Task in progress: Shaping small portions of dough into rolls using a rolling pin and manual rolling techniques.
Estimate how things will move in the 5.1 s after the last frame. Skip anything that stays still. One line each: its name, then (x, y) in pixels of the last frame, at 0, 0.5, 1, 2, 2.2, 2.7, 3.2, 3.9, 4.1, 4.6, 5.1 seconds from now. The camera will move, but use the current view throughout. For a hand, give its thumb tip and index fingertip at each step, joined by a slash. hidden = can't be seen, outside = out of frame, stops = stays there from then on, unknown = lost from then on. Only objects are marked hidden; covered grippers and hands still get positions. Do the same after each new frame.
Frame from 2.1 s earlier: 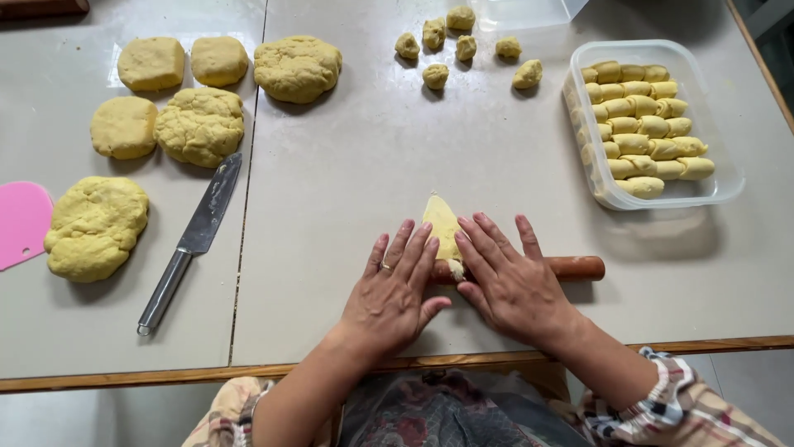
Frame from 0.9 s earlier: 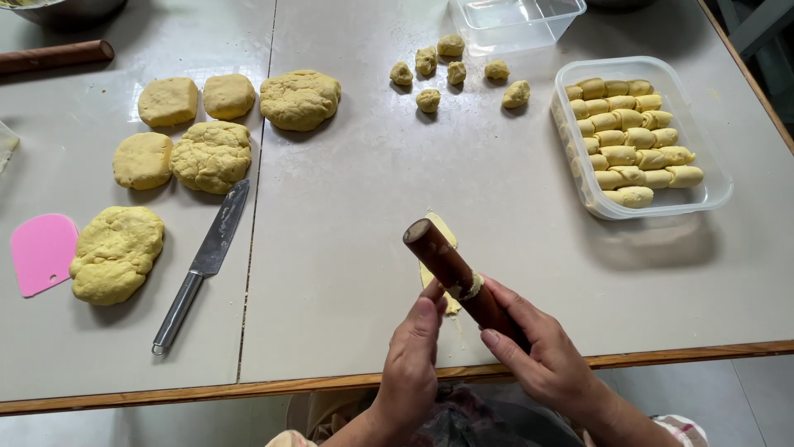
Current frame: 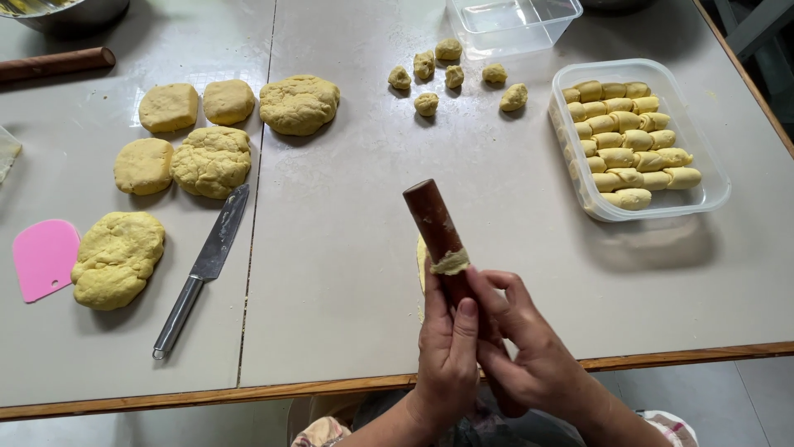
wooden rolling pin: (464, 293) (458, 281) (475, 285) (455, 269) (453, 263) (446, 272) (545, 264) (507, 318) (513, 327) (520, 275) (530, 282)
flattened yellow dough strip: (422, 263) (422, 263) (422, 263) (422, 263) (422, 263) (422, 263) (422, 263) (437, 250) (436, 254) (438, 268) (437, 259)
left hand: (467, 302)/(433, 252) (463, 299)/(434, 249) (463, 302)/(441, 249) (455, 296)/(430, 260) (456, 290)/(423, 242) (464, 290)/(449, 243) (447, 275)/(431, 286) (471, 328)/(439, 266) (470, 322)/(429, 268) (415, 285)/(393, 235) (441, 296)/(437, 252)
right hand: (474, 338)/(478, 265) (466, 323)/(480, 261) (476, 333)/(501, 253) (466, 319)/(460, 263) (469, 311)/(461, 260) (490, 323)/(457, 272) (573, 321)/(560, 254) (530, 359)/(516, 302) (538, 369)/(525, 315) (536, 302)/(512, 258) (553, 296)/(521, 262)

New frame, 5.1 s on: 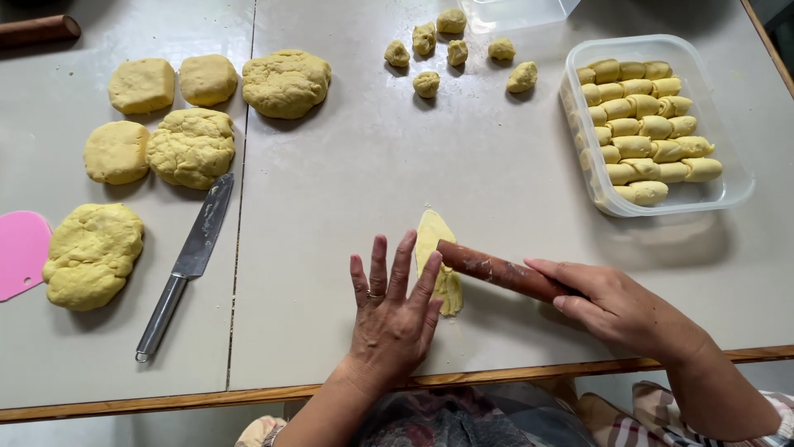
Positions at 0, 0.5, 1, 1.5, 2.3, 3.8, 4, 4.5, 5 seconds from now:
wooden rolling pin: (536, 284) (532, 286) (504, 259) (475, 244) (468, 216) (480, 256) (474, 251) (480, 286) (490, 316)
left hand: (441, 300)/(437, 253) (459, 333)/(450, 277) (407, 300)/(400, 259) (425, 265)/(401, 219) (414, 228)/(398, 181) (428, 311)/(422, 258) (427, 264)/(413, 218) (433, 338)/(423, 279) (436, 387)/(429, 325)
right hand: (561, 300)/(527, 262) (558, 292)/(522, 274) (499, 274)/(489, 239) (461, 259)/(461, 211) (466, 237)/(460, 197) (476, 296)/(465, 259) (468, 250)/(460, 217) (483, 319)/(466, 278) (486, 361)/(471, 321)

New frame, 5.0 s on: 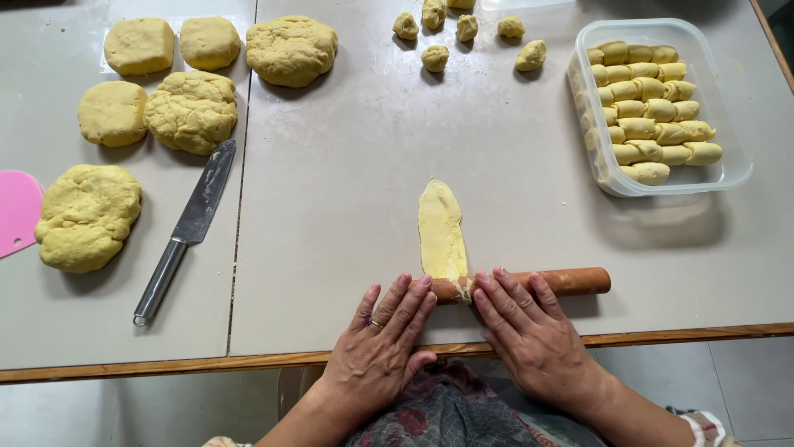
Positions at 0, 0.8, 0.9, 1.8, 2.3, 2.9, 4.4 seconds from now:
wooden rolling pin: (494, 287) (522, 309) (515, 294) (478, 286) (465, 272) (465, 280) (452, 262)
left hand: (438, 355)/(433, 294) (404, 354)/(391, 283) (399, 331)/(392, 271) (491, 308)/(468, 247) (479, 267)/(443, 212) (479, 276)/(468, 220) (466, 260)/(446, 199)
right hand: (488, 331)/(475, 291) (534, 312)/(523, 288) (528, 308)/(519, 271) (491, 308)/(470, 276) (468, 314)/(471, 259) (458, 323)/(438, 292) (458, 344)/(473, 251)

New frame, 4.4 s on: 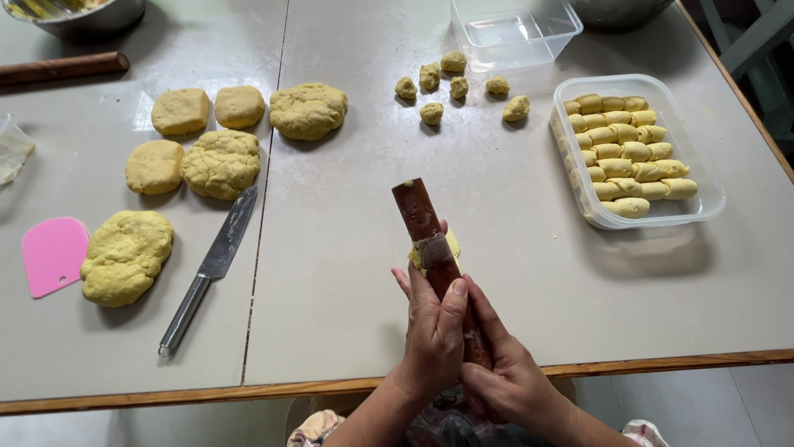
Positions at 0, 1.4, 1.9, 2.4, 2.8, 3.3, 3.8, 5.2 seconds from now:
wooden rolling pin: (449, 288) (533, 249) (533, 250) (528, 250) (529, 252) (492, 262) (432, 261) (432, 221)
flattened yellow dough strip: (452, 252) (444, 267) (443, 269) (442, 265) (443, 266) (448, 267) (442, 271) (439, 265)
left hand: (460, 285)/(442, 232) (460, 291)/(462, 274) (473, 332)/(433, 278) (495, 362)/(456, 285) (497, 358)/(454, 274) (406, 271)/(386, 221) (414, 273)/(388, 226) (424, 195)/(398, 164)
right hand: (458, 367)/(468, 279) (529, 321)/(555, 250) (528, 324)/(556, 255) (528, 325)/(551, 254) (528, 325)/(551, 253) (516, 286)/(505, 248) (458, 273)/(449, 248) (445, 208)/(436, 182)

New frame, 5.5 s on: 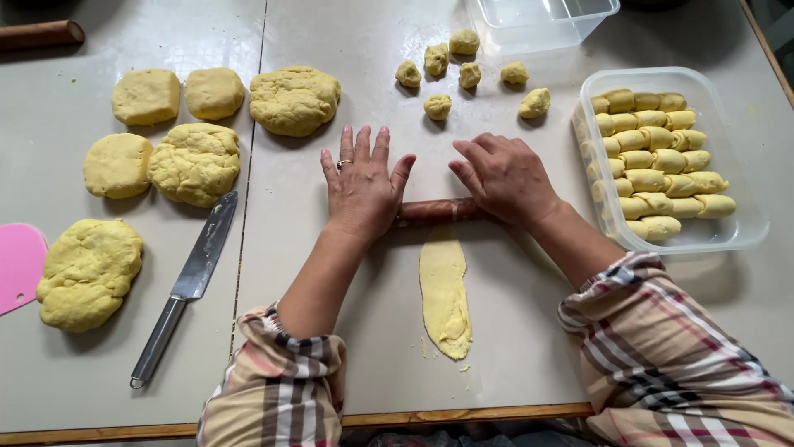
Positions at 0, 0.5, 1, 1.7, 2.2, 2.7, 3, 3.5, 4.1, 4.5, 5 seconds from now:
wooden rolling pin: (437, 211) (439, 257) (438, 239) (429, 248) (434, 320) (436, 363) (437, 336) (434, 350) (440, 386) (443, 396) (442, 405)
flattened yellow dough strip: (444, 288) (445, 297) (443, 292) (444, 289) (442, 288) (444, 298) (443, 296) (444, 291) (446, 306) stops
left hand: (416, 163)/(386, 138) (406, 291)/(396, 242) (418, 228)/(391, 185) (390, 197)/(373, 157) (422, 303)/(403, 262) (432, 406)/(410, 335) (427, 338)/(402, 277) (434, 380)/(407, 308) (393, 387)/(409, 363) (402, 390)/(423, 370) (418, 414)/(433, 379)
right hand: (453, 167)/(452, 147) (494, 272)/(487, 242) (466, 237)/(468, 201) (474, 218)/(495, 236) (472, 337)/(466, 287) (502, 414)/(488, 375) (486, 360)/(477, 318) (493, 395)/(485, 346) (508, 398)/(502, 362) (527, 397)/(511, 371) (514, 419)/(476, 367)

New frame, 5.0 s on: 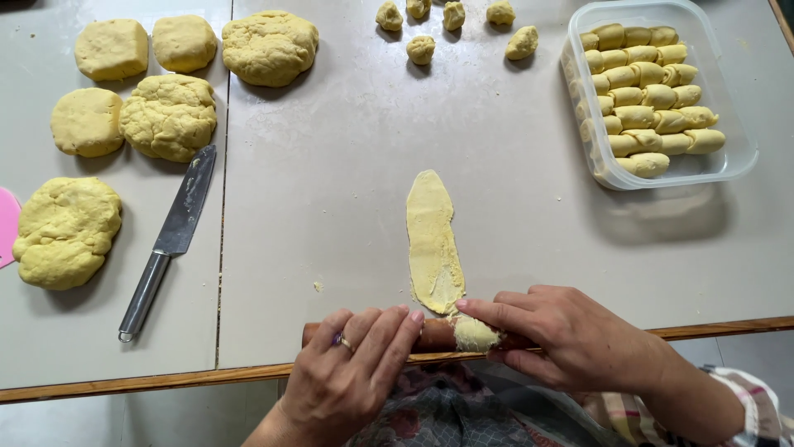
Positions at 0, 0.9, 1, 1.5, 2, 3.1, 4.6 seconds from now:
wooden rolling pin: (424, 334) (419, 328) (406, 314) (310, 241) stops
left hand: (401, 346)/(416, 312) (385, 343)/(399, 311) (364, 334)/(380, 293) (327, 276)/(286, 228) (464, 305)/(479, 278) (467, 321)/(482, 280) (475, 341)/(445, 269)
right hand: (499, 354)/(461, 305) (492, 359)/(462, 369) (507, 339)/(480, 358) (501, 318)/(465, 262) (506, 346)/(449, 297) (503, 336)/(450, 267) (461, 304)/(450, 276)

